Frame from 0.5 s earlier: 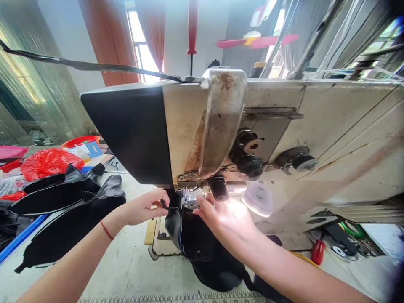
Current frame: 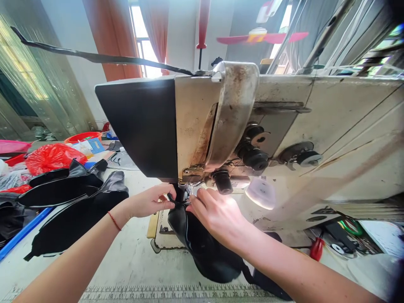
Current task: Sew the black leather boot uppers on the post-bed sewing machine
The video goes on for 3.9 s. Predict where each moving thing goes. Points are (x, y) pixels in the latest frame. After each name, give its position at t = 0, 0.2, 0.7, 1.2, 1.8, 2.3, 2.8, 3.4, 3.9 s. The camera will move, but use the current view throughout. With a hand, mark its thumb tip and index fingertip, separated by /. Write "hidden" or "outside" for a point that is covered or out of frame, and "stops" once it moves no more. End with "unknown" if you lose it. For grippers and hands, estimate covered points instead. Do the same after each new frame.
black leather boot upper: (203, 244) (204, 245) (205, 249) (205, 248) (199, 244) (201, 244) (202, 244) (201, 244) (189, 230)
small thread snips: hidden hidden (192, 227) (198, 244) (203, 218) (192, 204) (191, 206) (191, 207) (194, 252)
left hand: (175, 205)/(173, 203) (178, 204)/(178, 202) (178, 209)/(178, 210) (185, 215)/(177, 214) (179, 203)/(181, 207) (179, 205)/(180, 208) (180, 206)/(185, 210) (179, 207)/(181, 211) (181, 198)/(185, 194)
right hand: (194, 202)/(197, 207) (197, 205)/(195, 202) (204, 210)/(193, 210) (187, 210)/(196, 222) (203, 217)/(201, 210) (199, 206)/(198, 204) (195, 206)/(197, 205) (195, 207)/(196, 208) (187, 241)/(195, 235)

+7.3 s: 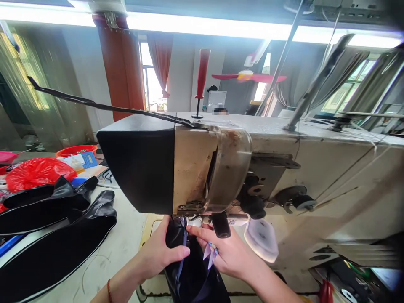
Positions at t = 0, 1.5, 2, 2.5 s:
black leather boot upper: (193, 269) (200, 264) (198, 266) (203, 262)
small thread snips: (211, 252) (211, 237) (213, 254) hidden
left hand: (189, 251)/(184, 222) (193, 241)/(187, 222) stops
right hand: (202, 238)/(187, 231) (199, 231)/(190, 237) (201, 246)/(193, 237) (231, 227)/(230, 230)

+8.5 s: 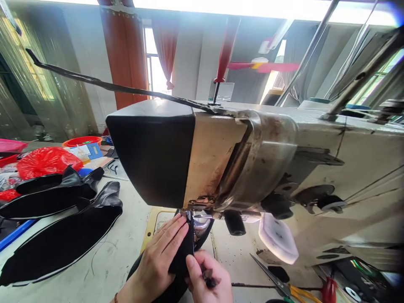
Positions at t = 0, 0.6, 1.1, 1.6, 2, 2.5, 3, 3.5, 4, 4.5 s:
black leather boot upper: (179, 257) (175, 259) (178, 264) (181, 269) (176, 261) (172, 259) (168, 257) (167, 256) (169, 253) (170, 259)
small thread snips: (210, 279) (207, 261) (209, 260) (213, 261) (212, 253) (209, 257) (209, 244) (241, 250) (235, 271) (228, 294)
left hand: (178, 249)/(187, 228) (171, 237)/(186, 218) (184, 249)/(189, 237) (181, 251)/(190, 243) (181, 258)/(192, 245) (173, 254)/(185, 247) (175, 231)/(186, 229) (176, 222)/(188, 223) (176, 217)/(187, 220) (180, 225)/(189, 219)
right hand: (188, 253)/(186, 276) (189, 240)/(189, 263) (187, 250)/(182, 252) (194, 246)/(190, 255) (193, 239)/(194, 260) (190, 241)/(193, 263) (193, 226)/(191, 248) (245, 231)/(234, 229) unknown

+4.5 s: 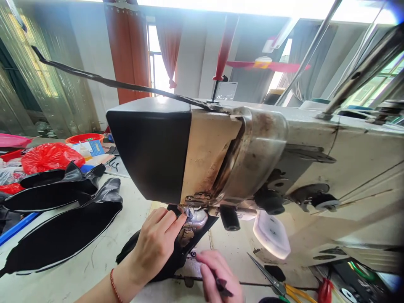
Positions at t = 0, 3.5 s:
black leather boot upper: (167, 252) (155, 248)
small thread snips: (222, 288) (200, 239)
left hand: (178, 221)/(187, 215) (175, 244)/(179, 238)
right hand: (197, 263)/(190, 254) (195, 239)/(199, 254)

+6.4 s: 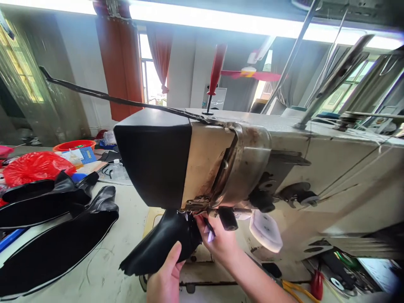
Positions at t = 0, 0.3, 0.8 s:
small thread snips: (209, 231) (208, 250) (209, 238)
right hand: (199, 217)/(192, 215) (198, 249)/(194, 213) (210, 230)/(195, 216)

